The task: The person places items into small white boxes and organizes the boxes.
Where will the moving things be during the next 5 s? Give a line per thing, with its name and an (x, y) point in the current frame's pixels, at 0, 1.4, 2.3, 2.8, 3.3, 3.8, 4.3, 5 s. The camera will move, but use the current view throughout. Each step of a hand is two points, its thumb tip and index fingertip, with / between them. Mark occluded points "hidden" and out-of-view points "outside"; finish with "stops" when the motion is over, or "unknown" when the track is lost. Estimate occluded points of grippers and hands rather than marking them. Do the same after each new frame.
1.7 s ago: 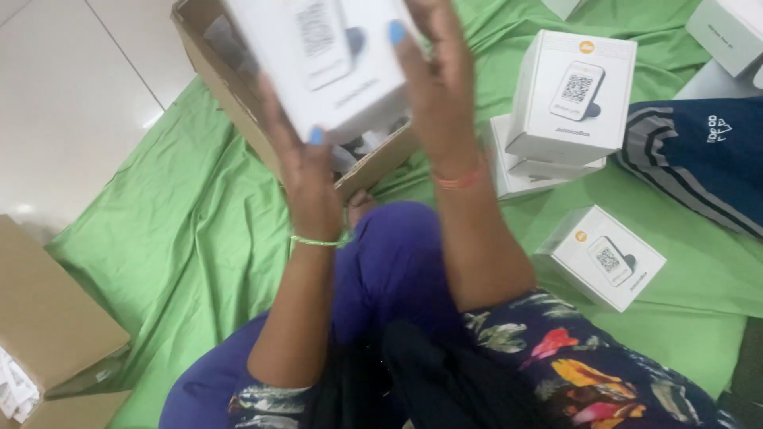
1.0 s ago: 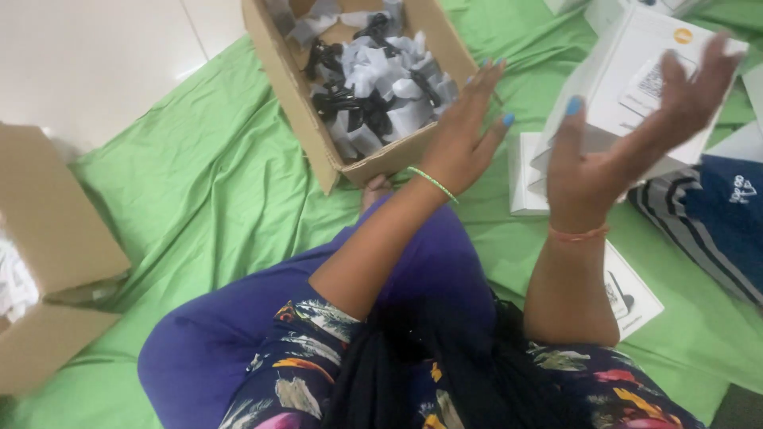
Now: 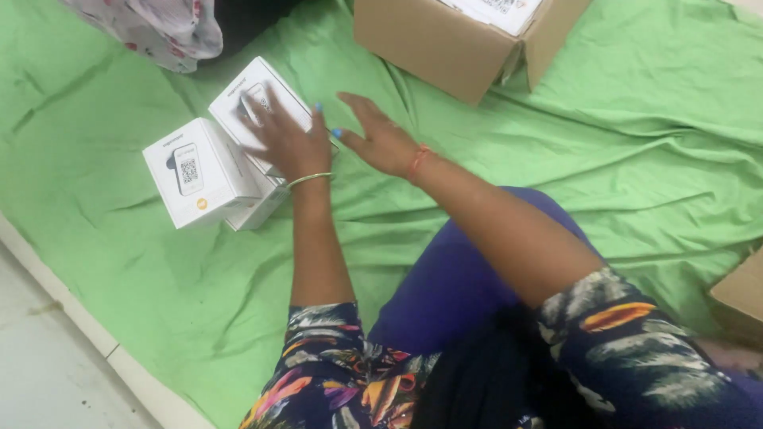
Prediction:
white JioVoiceBox box: (268, 119) outside outside outside outside outside outside outside
left hand: (322, 110)/(270, 88) outside outside (736, 270)/outside outside outside outside outside
right hand: (343, 136)/(344, 94) outside outside outside outside outside outside (720, 195)/(734, 182)

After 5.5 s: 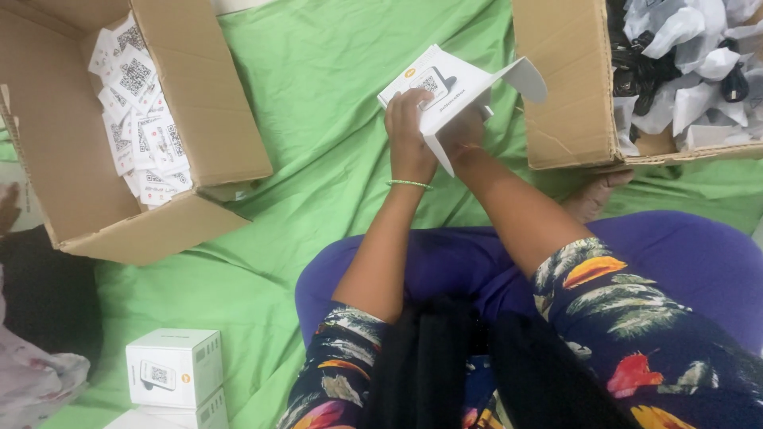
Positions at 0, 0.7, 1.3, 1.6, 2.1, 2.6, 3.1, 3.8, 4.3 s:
white JioVoiceBox box: (436, 98) (444, 106) (483, 110) (470, 109) (484, 113) (451, 118) (442, 117) (429, 109) (437, 100)
black cable with wrapped charger: hidden hidden (567, 53) (619, 6) hidden hidden hidden hidden hidden
left hand: (443, 122)/(428, 96) (445, 129)/(436, 96) (431, 131)/(459, 95) (590, 47)/(588, 12) (482, 122)/(489, 84) (438, 178)/(429, 123) (426, 178)/(416, 112) (403, 143)/(385, 110) (412, 154)/(415, 119)
right hand: (434, 110)/(437, 98) (455, 161)/(458, 134) (584, 43)/(576, 27) (607, 13)/(614, 3) (603, 5)/outside (476, 161)/(469, 92) (493, 70)/(491, 48) (501, 106)/(480, 123) (437, 150)/(436, 111)

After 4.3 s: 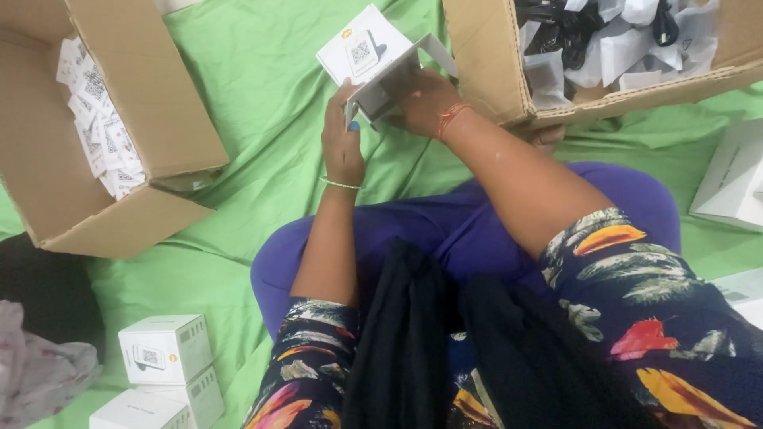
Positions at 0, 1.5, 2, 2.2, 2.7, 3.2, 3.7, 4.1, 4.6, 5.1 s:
white JioVoiceBox box: (372, 66) (360, 72) (355, 81) (352, 77) (364, 80) (363, 90) outside outside outside outside
white JioVoiceBox box: (731, 175) (731, 175) (731, 175) (731, 175) (731, 175) (731, 175) (731, 175) (731, 175) (731, 175) outside
left hand: (350, 121)/(352, 86) (304, 98)/(316, 89) (302, 89)/(314, 117) (302, 89)/(315, 111) (318, 100)/(314, 82) (344, 111)/(318, 94) (335, 63)/(313, 40) outside outside outside
right hand: (386, 120)/(380, 80) (390, 69)/(387, 28) (396, 68)/(393, 60) (390, 61)/(391, 43) (410, 92)/(393, 51) (385, 90)/(397, 39) (398, 13)/outside outside outside outside

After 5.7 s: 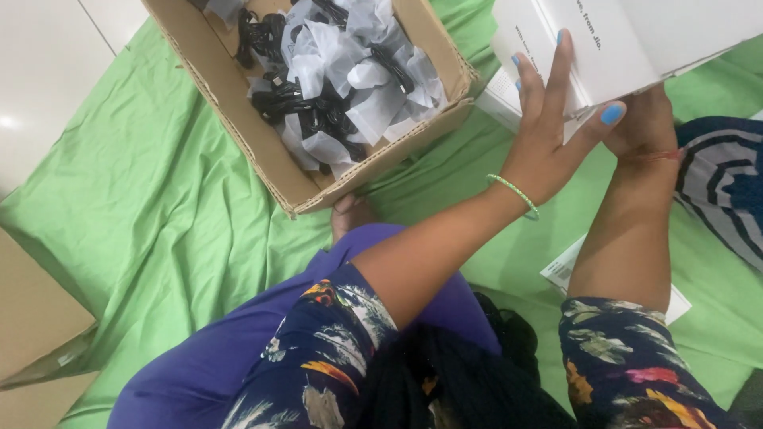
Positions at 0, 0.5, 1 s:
white JioVoiceBox box: (596, 48) outside hidden
white JioVoiceBox box: (697, 26) outside hidden
white JioVoiceBox box: (531, 66) (550, 55) hidden
white JioVoiceBox box: (503, 101) (584, 114) (446, 213)
left hand: (619, 120)/(559, 44) (567, 85)/(506, 23) (236, 225)/(197, 205)
right hand: (645, 56)/(603, 37) (601, 123)/(568, 89) (263, 193)/(262, 161)

